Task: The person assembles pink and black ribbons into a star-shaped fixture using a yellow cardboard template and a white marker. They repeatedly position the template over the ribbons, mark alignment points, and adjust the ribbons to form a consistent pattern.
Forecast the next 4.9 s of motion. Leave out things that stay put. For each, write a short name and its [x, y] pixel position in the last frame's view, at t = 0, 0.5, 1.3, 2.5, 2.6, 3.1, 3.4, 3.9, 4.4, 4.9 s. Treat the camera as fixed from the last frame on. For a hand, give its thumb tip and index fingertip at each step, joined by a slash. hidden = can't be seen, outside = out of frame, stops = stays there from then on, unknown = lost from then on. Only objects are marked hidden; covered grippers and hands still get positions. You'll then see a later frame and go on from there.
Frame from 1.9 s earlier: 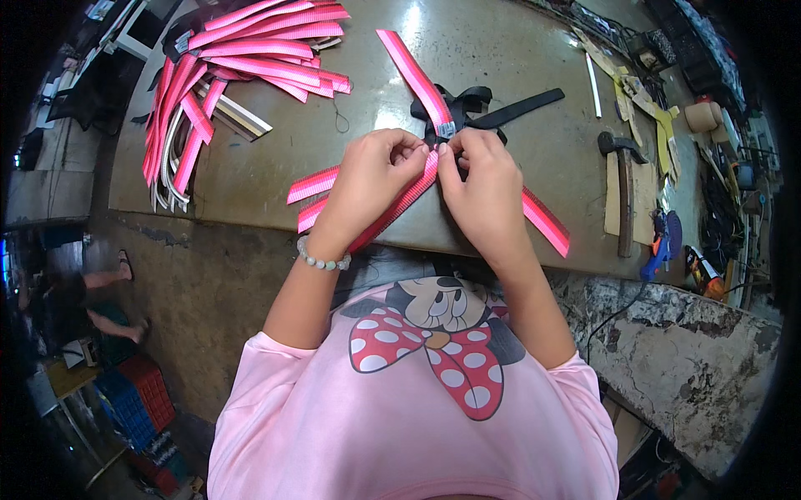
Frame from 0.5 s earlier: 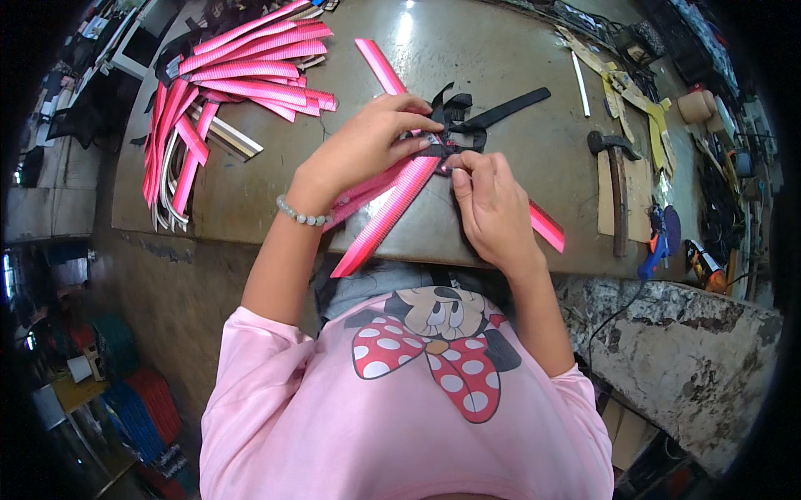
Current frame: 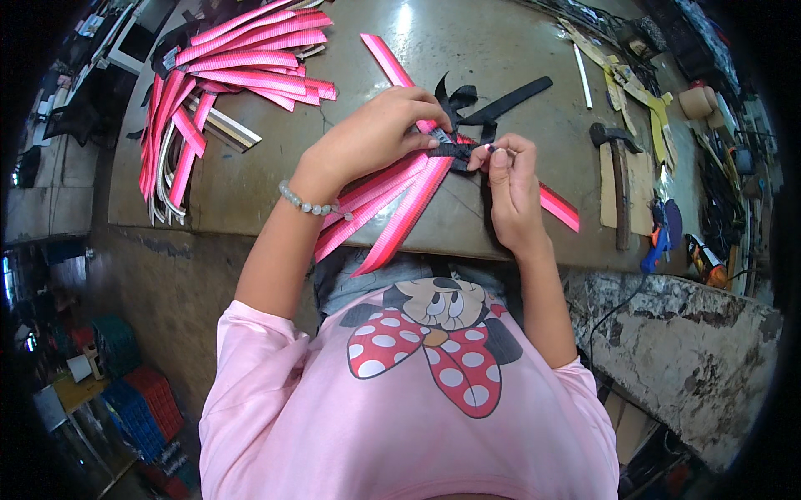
pink V-shaped strap with black ribbon: [444, 147] outside [248, 77] stops
pink V-shaped strap with black ribbon: [458, 162] [458, 162] [431, 144] [442, 123] [449, 120] [405, 73] [442, 148] [417, 147] [413, 147] [421, 149]
small metal blade: [491, 147] [549, 136] hidden hidden hidden hidden hidden hidden hidden hidden
left hand: [430, 145]/[438, 128] [185, 13]/[191, 3] [422, 144]/[414, 142] [448, 159]/[442, 141] [447, 153]/[442, 140] [420, 90]/[421, 90] [421, 141]/[415, 146] [405, 140]/[393, 149] [402, 137]/[393, 144] [214, 143]/[229, 139]
right hand: [494, 153]/[493, 146] [553, 143]/[540, 141] [448, 155]/[454, 160] [489, 129]/[486, 135] [493, 127]/[490, 131] [612, 134]/[618, 143] [496, 133]/[488, 128] [427, 140]/[433, 141] [422, 141]/[432, 141] [423, 133]/[431, 132]

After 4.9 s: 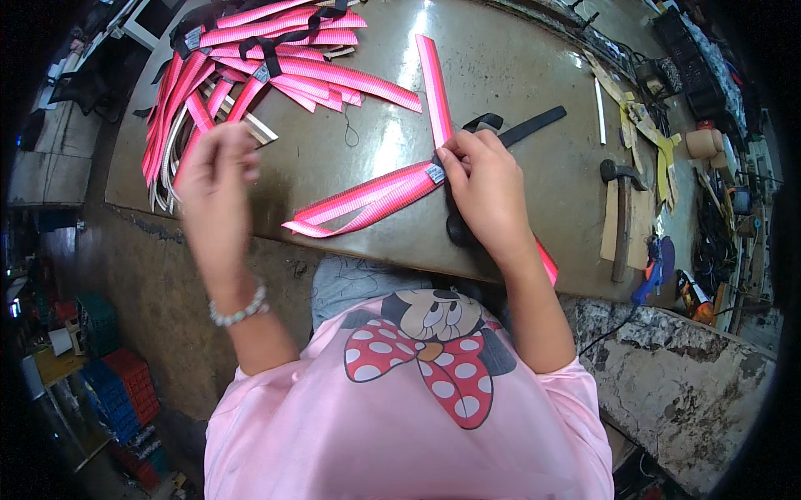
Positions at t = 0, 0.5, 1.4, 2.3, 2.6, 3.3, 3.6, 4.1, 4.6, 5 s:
pink V-shaped strap with black ribbon: [442, 169] [447, 167] outside [217, 41] stops
pink V-shaped strap with black ribbon: hidden [461, 171] [461, 171] [452, 169] [447, 167] [452, 164] [444, 168] [444, 168] [444, 169] [455, 172]
small metal blade: hidden hidden [529, 171] [457, 155] [464, 152] [481, 145] [462, 153] [460, 153] [478, 150] [620, 137]
left hand: [232, 136]/[247, 133] [251, 216]/[263, 172] [176, 25]/[158, 14] [443, 154]/[428, 156] [441, 150]/[424, 156] [461, 146]/[447, 138] [442, 140]/[432, 141] [441, 145]/[432, 143] [303, 125]/[297, 117] [454, 208]/[453, 167]
right hand: [444, 151]/[450, 151] [471, 176]/[473, 173] [534, 177]/[530, 178] [466, 161]/[469, 165] [459, 163]/[465, 165] [485, 149]/[484, 155] [470, 158]/[473, 160] [466, 155]/[469, 161] [482, 150]/[476, 158] [618, 147]/[620, 146]

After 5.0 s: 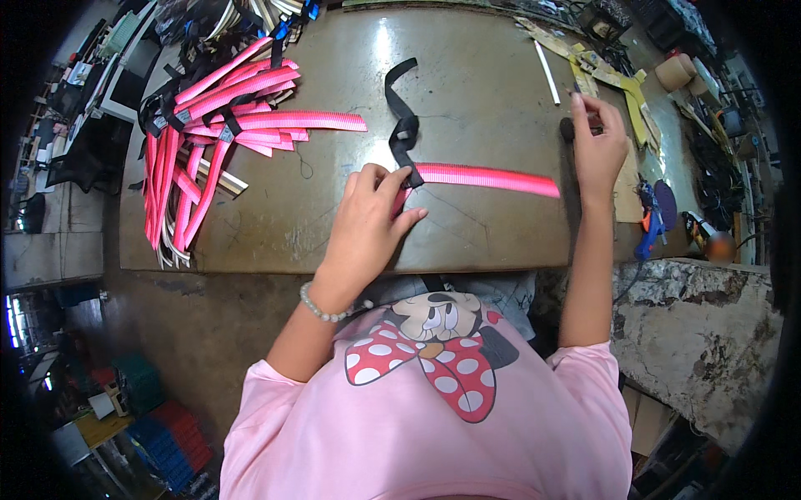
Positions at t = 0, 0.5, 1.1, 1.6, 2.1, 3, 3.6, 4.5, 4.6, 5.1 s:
pink V-shaped strap with black ribbon: [411, 176] [380, 164] [383, 184] [397, 182] [404, 179] [393, 180] [393, 178] [397, 178] [397, 178] [427, 186]
small metal blade: [572, 91] hidden hidden [424, 140] [421, 161] hidden hidden hidden hidden [560, 161]
left hand: [416, 210]/[404, 172] [364, 175]/[371, 169] [369, 194]/[364, 196] [371, 164]/[365, 157] [398, 169]/[389, 167] [380, 160]/[378, 160] [372, 161]/[371, 159] [290, 225]/[289, 217] [229, 278]/[219, 247] [420, 193]/[404, 174]
right hand: [571, 102]/[575, 101] [494, 130]/[487, 130] [386, 186]/[392, 182] [429, 138]/[423, 143] [428, 161]/[433, 163] [403, 169]/[405, 168] [401, 169]/[406, 164] [445, 143]/[439, 147] [534, 139]/[527, 138] [566, 165]/[562, 167]

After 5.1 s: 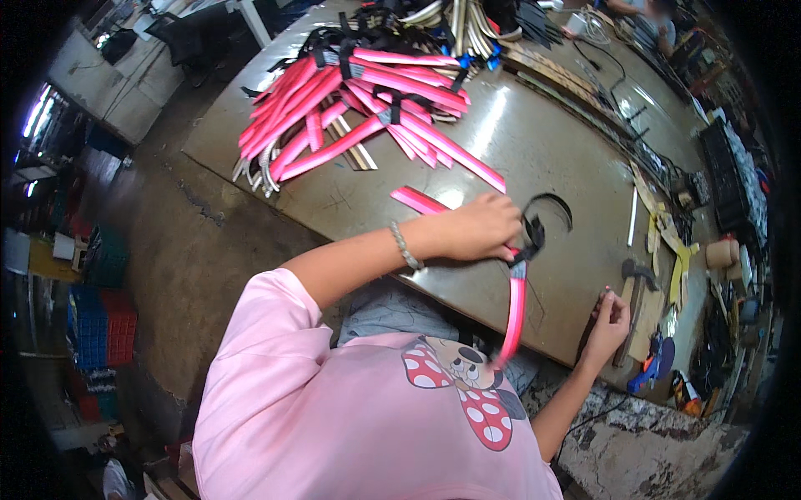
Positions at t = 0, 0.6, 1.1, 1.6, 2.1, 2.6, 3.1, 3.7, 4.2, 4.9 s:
pink V-shaped strap with black ribbon: [518, 259] [357, 93] outside [338, 98] stops
small metal blade: [607, 289] [603, 290] [593, 289] [589, 288] [593, 284] [652, 326] [636, 313] [636, 315] [636, 315] hidden
left hand: [506, 261]/[502, 239] [380, 128]/[360, 112] [296, 29]/[283, 19] [347, 163]/[336, 147] [410, 217]/[399, 176] [526, 371]/[556, 356] [519, 333]/[547, 307] [519, 334]/[545, 309] unknown
right hand: [610, 294]/[606, 294] [607, 292]/[603, 295] [594, 294]/[592, 295] [591, 291]/[589, 295] [593, 290]/[589, 290] [653, 331]/[658, 327] [637, 318]/[640, 314] [634, 321]/[636, 317] [635, 323]/[637, 321] [631, 326]/[633, 324]

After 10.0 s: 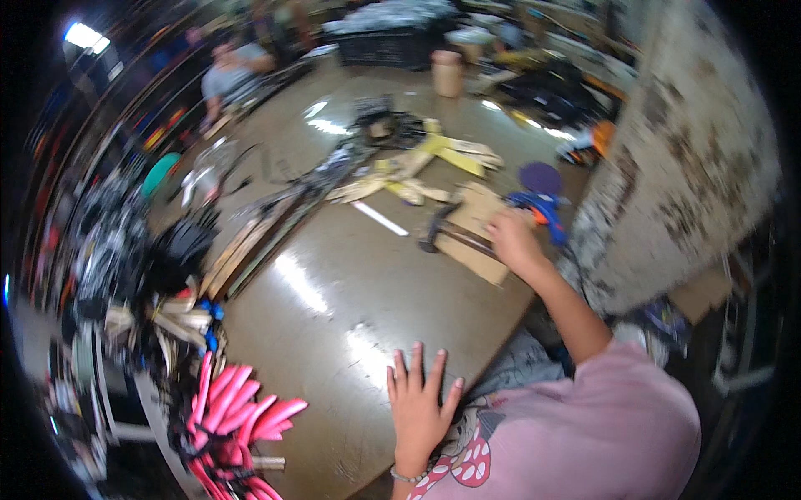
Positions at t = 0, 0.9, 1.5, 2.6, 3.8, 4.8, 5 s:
white marker: [380, 219] [380, 219] [380, 219] [339, 215] [302, 309] [322, 302] [321, 302]
stack of yellow cardboard templates: [434, 144] [434, 144] [434, 144] [434, 144] [311, 338] [293, 310] [289, 310]
left hand: [459, 384]/[441, 354] [461, 382]/[443, 352] [462, 382]/[443, 352] [457, 379]/[440, 353] [315, 335]/[323, 319] [320, 342]/[300, 326] [317, 343]/[296, 327]
right hand: [491, 231]/[490, 231] [495, 223]/[498, 223] [498, 220]/[501, 220] [348, 217]/[354, 218] [321, 304]/[289, 292] [323, 330]/[332, 320] [320, 329]/[327, 323]

